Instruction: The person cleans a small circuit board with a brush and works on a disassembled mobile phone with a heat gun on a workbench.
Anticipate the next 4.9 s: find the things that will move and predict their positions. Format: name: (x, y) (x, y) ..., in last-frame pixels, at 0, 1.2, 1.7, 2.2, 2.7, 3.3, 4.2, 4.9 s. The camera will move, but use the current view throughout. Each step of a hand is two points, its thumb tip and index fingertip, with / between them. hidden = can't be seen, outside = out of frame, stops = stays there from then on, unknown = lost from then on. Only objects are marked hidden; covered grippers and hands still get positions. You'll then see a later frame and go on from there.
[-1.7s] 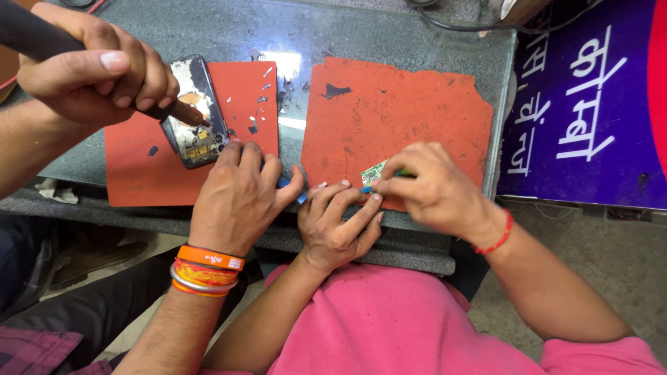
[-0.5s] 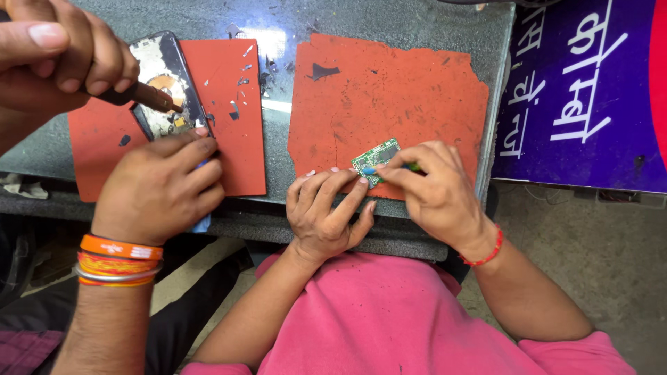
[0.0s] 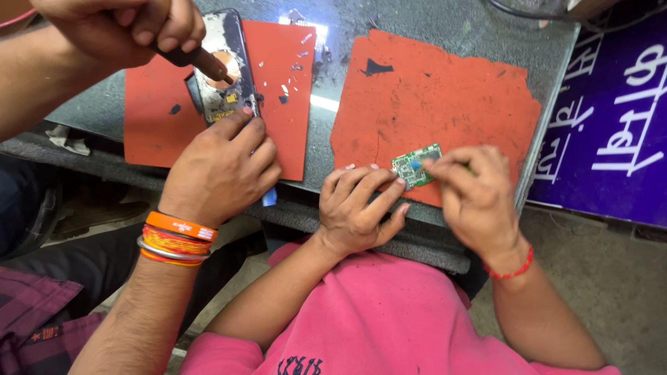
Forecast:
small brush with blue head and green handle: (438, 165) (431, 163) (430, 172) (446, 156) (433, 152) (421, 171) (422, 173) (429, 174)
right hand: (442, 173)/(430, 164) (441, 175)/(426, 166) (443, 183)/(426, 174) (447, 172)/(432, 166) (433, 168)/(417, 158) (432, 179)/(414, 171) (442, 176)/(422, 168) (448, 177)/(426, 169)

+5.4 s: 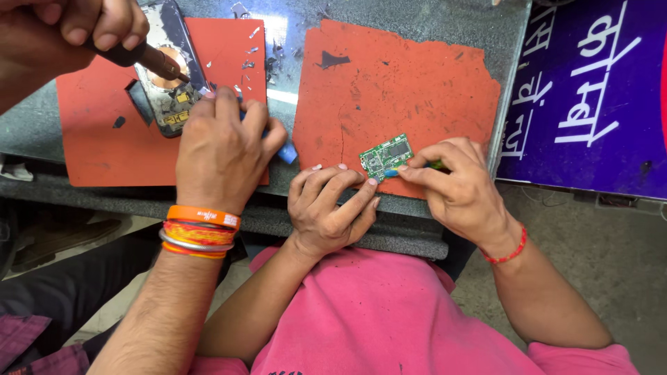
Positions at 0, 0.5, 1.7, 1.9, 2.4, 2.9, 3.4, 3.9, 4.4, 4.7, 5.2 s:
small brush with blue head and green handle: (413, 169) (396, 165) (398, 164) (412, 144) (399, 162) (401, 164) (411, 152) (409, 151) (415, 144) (438, 143) (394, 169)
right hand: (429, 168)/(411, 164) (412, 164)/(396, 159) (419, 166)/(397, 160) (422, 161)/(401, 153) (412, 167)/(397, 161) (417, 170)/(398, 163) (419, 165)/(402, 159) (415, 166)/(400, 161) (422, 158)/(408, 150) (443, 149)/(435, 139) (411, 170)/(390, 165)

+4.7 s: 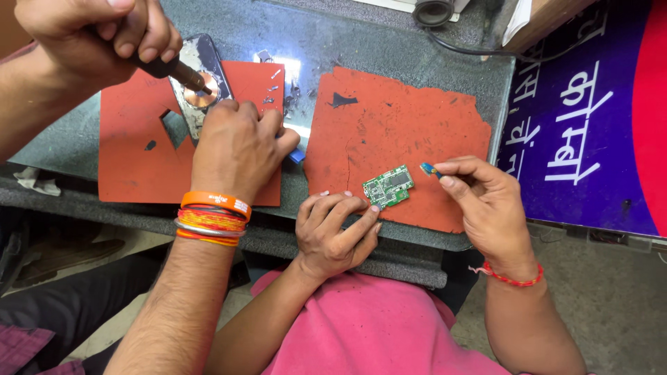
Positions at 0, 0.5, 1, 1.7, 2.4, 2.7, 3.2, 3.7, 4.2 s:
small brush with blue head and green handle: (438, 172) (397, 194) (406, 187) (405, 197) (415, 193) (409, 199) (399, 199) (393, 192) (398, 195)
right hand: (442, 178)/(435, 168) (413, 196)/(393, 191) (418, 193)/(400, 186) (424, 199)/(405, 193) (427, 200)/(411, 192) (426, 201)/(406, 195) (412, 197)/(396, 189) (401, 192)/(388, 187) (406, 199)/(393, 192)

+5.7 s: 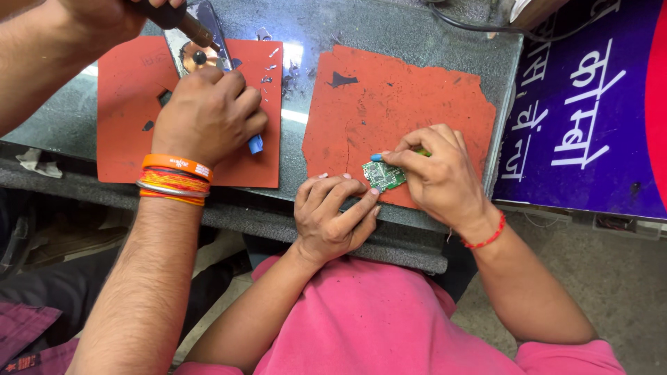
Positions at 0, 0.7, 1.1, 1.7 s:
small brush with blue head and green handle: (398, 155) (413, 174) (408, 188) (409, 173)
right hand: (399, 172)/(383, 168) (421, 184)/(405, 177) (425, 189)/(406, 184) (413, 179)/(402, 172)

